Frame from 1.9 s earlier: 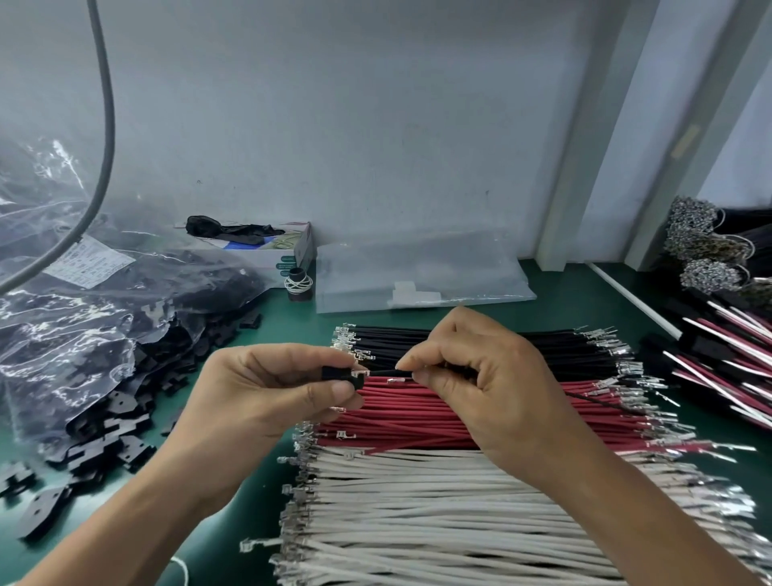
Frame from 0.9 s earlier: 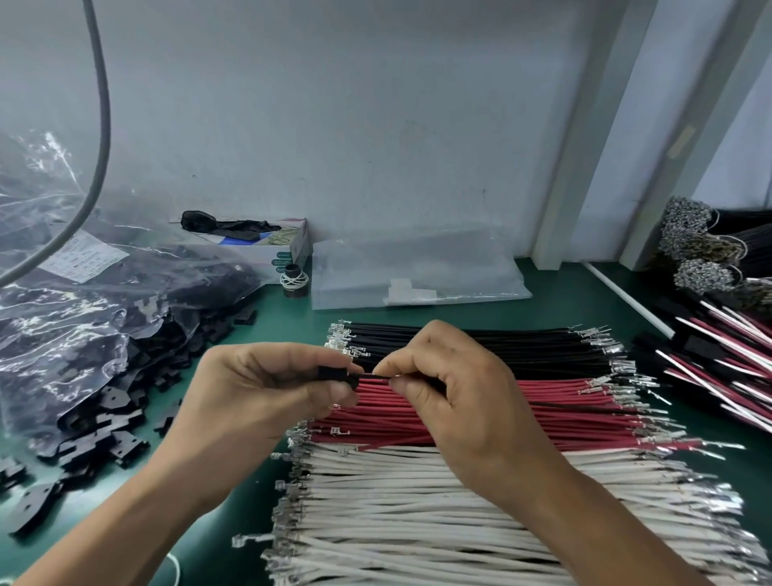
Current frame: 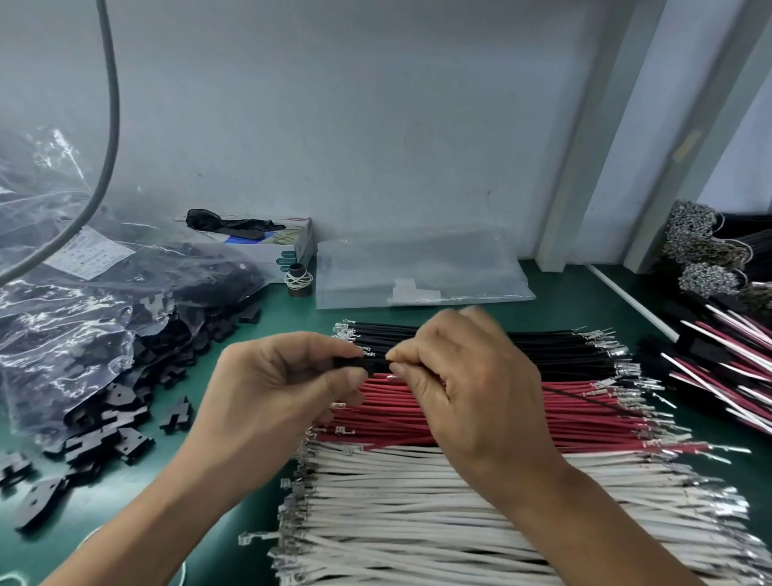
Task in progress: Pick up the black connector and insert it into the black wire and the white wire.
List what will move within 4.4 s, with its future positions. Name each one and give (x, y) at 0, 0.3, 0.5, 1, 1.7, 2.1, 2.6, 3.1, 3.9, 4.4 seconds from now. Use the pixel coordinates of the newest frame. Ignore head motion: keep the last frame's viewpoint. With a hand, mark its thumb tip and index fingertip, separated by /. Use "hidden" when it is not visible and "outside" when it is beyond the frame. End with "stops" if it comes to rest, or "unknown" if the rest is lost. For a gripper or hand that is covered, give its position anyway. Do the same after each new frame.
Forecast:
black plastic connector: (355, 365) (310, 351) (304, 343) (340, 355) (339, 368) (332, 376) (333, 375) (347, 373) (347, 373) (339, 370)
black wire: (501, 379) (485, 366) (482, 365) (510, 358) (522, 373) (530, 383) (530, 387) (522, 388) (503, 392) (491, 394)
red wire: hidden (498, 429) (501, 423) (510, 412) (553, 369) (542, 365) (542, 368) (517, 421) (514, 414) (498, 420)
left hand: (360, 377)/(360, 350) (327, 360)/(322, 338) (320, 353)/(320, 332) (330, 354)/(343, 351) (336, 363)/(349, 364) (338, 375)/(342, 376) (340, 379)/(345, 380) (363, 391)/(364, 355) (362, 384)/(364, 380) (357, 380)/(360, 367)
right hand: (398, 354)/(400, 351) (359, 418)/(362, 413) (384, 391)/(382, 401) (401, 354)/(387, 355) (428, 371)/(406, 377) (413, 383)/(396, 390) (396, 383)/(390, 391) (387, 365)/(384, 369) (396, 373)/(406, 374) (353, 491)/(356, 492)

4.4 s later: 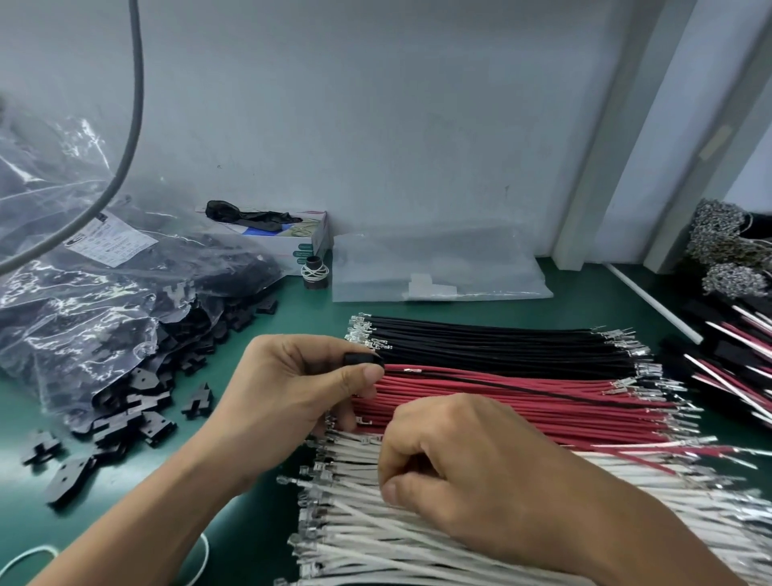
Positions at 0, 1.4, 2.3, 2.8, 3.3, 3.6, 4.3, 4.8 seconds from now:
black plastic connector: (362, 360) (361, 368) (360, 239) (643, 189) (677, 269) (698, 318) stops
black plastic connector: hidden hidden hidden hidden (234, 382) (272, 369) (285, 332) (367, 360)
black wire: (513, 389) hidden (506, 318) outside hidden hidden hidden hidden
red wire: (519, 414) hidden (506, 314) outside hidden hidden hidden hidden
white wire: (507, 495) (547, 421) (507, 312) outside hidden hidden hidden hidden
black wire: hidden hidden hidden hidden hidden (514, 349) (529, 306) (528, 372)
left hand: (377, 371)/(380, 359) (385, 384)/(380, 365) (311, 307)/(318, 287) (244, 418)/(212, 404) (234, 402)/(222, 379) (277, 406)/(285, 385) (294, 341)/(305, 310) (373, 382)/(377, 335)
right hand: (373, 479)/(376, 481) (397, 369)/(396, 375) (478, 288)/(466, 292) outside (658, 303)/(641, 296) (418, 345)/(416, 340) (439, 266)/(426, 268) (445, 351)/(442, 358)

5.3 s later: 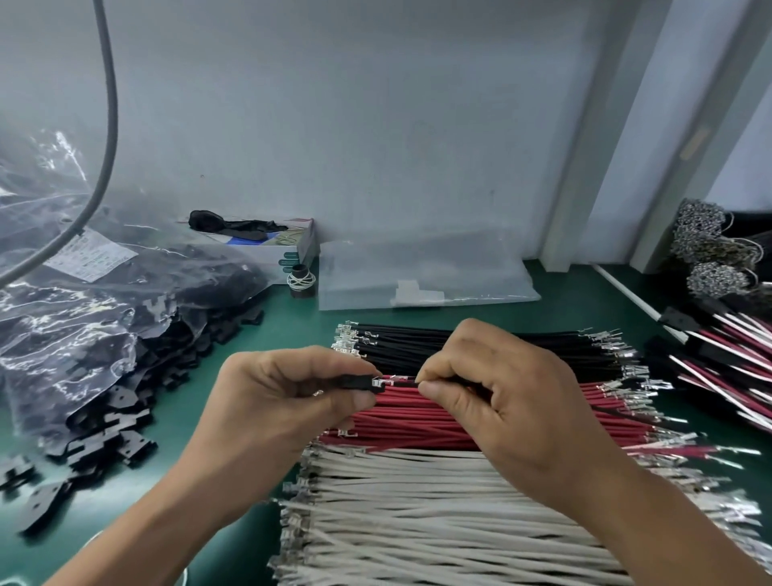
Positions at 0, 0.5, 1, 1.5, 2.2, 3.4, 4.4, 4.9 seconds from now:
black plastic connector: (358, 383) (368, 385) (338, 355) (311, 343) (342, 356) (351, 378) (344, 373) (344, 372)
black wire: (513, 396) (511, 398) (500, 365) (495, 352) (513, 367) hidden (498, 402) (502, 401)
red wire: hidden hidden hidden (503, 410) (532, 404) (516, 412) (505, 420) (508, 413)
left hand: (370, 412)/(373, 377) (379, 411)/(378, 367) (354, 370)/(352, 335) (320, 351)/(320, 323) (341, 361)/(347, 349) (366, 403)/(373, 360) (358, 386)/(362, 372) (358, 383)/(362, 366)
right hand: (422, 378)/(422, 392) (409, 376)/(409, 384) (419, 357)/(424, 363) (417, 379)/(393, 370) (434, 367)/(425, 377) (418, 371)/(417, 385) (372, 480)/(373, 469) (335, 563)/(355, 518)

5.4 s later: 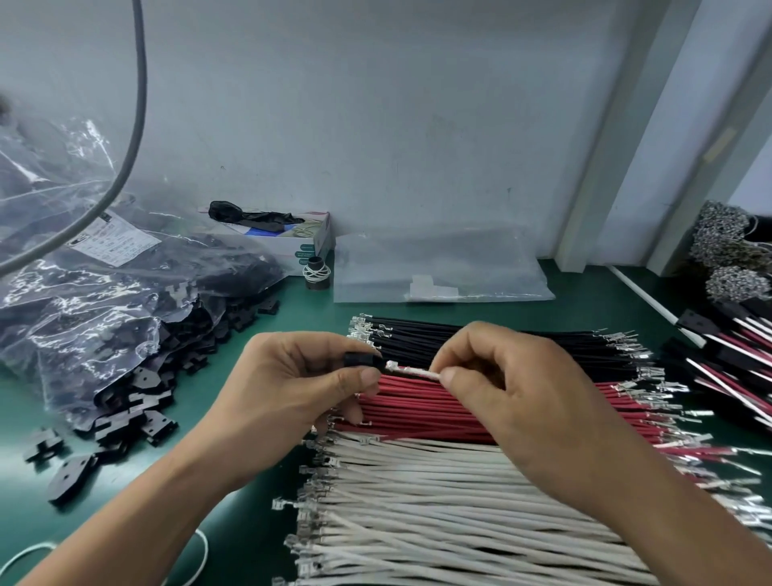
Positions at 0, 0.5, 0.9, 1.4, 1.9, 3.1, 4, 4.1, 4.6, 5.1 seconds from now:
black plastic connector: (363, 361) (366, 364) (371, 368) (357, 335) (370, 199) hidden hidden hidden hidden hidden
black plastic connector: hidden hidden hidden hidden hidden (279, 320) (367, 364) (361, 363) (366, 372) (372, 373)
white wire: (555, 423) (564, 431) (566, 422) (570, 393) (562, 242) hidden hidden hidden hidden hidden
black wire: hidden hidden hidden hidden hidden (509, 348) (526, 368) (527, 368) (526, 378) (527, 379)
left hand: (373, 378)/(381, 355) (376, 383)/(382, 362) (390, 380)/(390, 367) (368, 361)/(372, 337) (272, 354)/(258, 333) (282, 336)/(289, 311) (386, 385)/(386, 348) (387, 386)/(386, 352) (383, 392)/(388, 365) (382, 397)/(386, 369)
right hand: (439, 372)/(431, 376) (421, 365)/(421, 378) (417, 358)/(422, 374) (418, 336)/(421, 339) (584, 235)/(561, 229) (422, 325)/(421, 334) (440, 354)/(435, 345) (435, 357)/(426, 349) (435, 377)/(423, 367) (432, 370)/(419, 359)

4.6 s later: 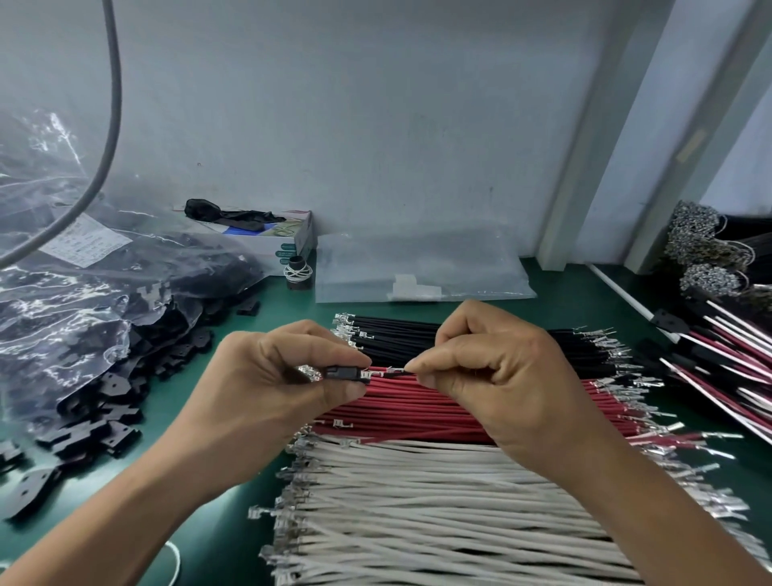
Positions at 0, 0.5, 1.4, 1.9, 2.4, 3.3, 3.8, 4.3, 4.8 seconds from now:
black plastic connector: (345, 373) (351, 375) (352, 383) (363, 381) (321, 354) (339, 367) (349, 375) (356, 369) (358, 372)
black wire: (507, 377) (507, 377) (508, 399) (517, 393) (501, 373) (519, 383) (530, 389) (547, 387) (555, 397)
red wire: hidden hidden hidden hidden (501, 425) (515, 402) (518, 413) (526, 405) (529, 407)
left hand: (362, 394)/(368, 366) (362, 399)/(367, 371) (371, 396)/(379, 369) (382, 399)/(386, 373) (339, 365)/(346, 343) (348, 359)/(357, 368) (351, 376)/(356, 375) (381, 386)/(377, 357) (378, 390)/(379, 377)
right hand: (417, 377)/(404, 367) (413, 371)/(400, 359) (395, 385)/(388, 378) (397, 371)/(400, 369) (396, 398)/(399, 410) (420, 362)/(394, 357) (391, 378)/(381, 386) (399, 368)/(406, 383) (401, 372)/(414, 382)

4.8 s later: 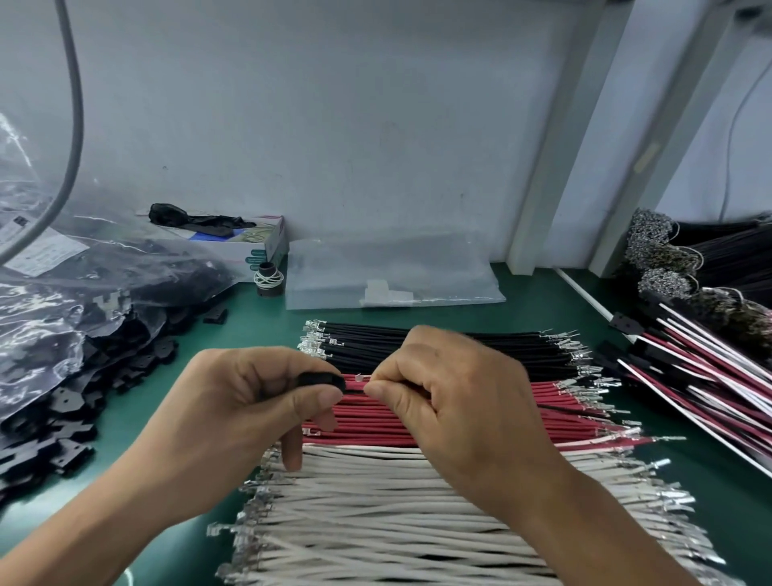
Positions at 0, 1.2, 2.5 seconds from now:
black plastic connector: (321, 382) (301, 363) (303, 376)
red wire: (489, 412) (467, 409) (470, 404)
white wire: hidden (483, 402) (500, 413)
left hand: (341, 399)/(343, 386) (311, 379)/(325, 359) (321, 393)/(332, 377)
right hand: (365, 380)/(378, 390) (382, 365)/(383, 378) (363, 368)/(364, 378)

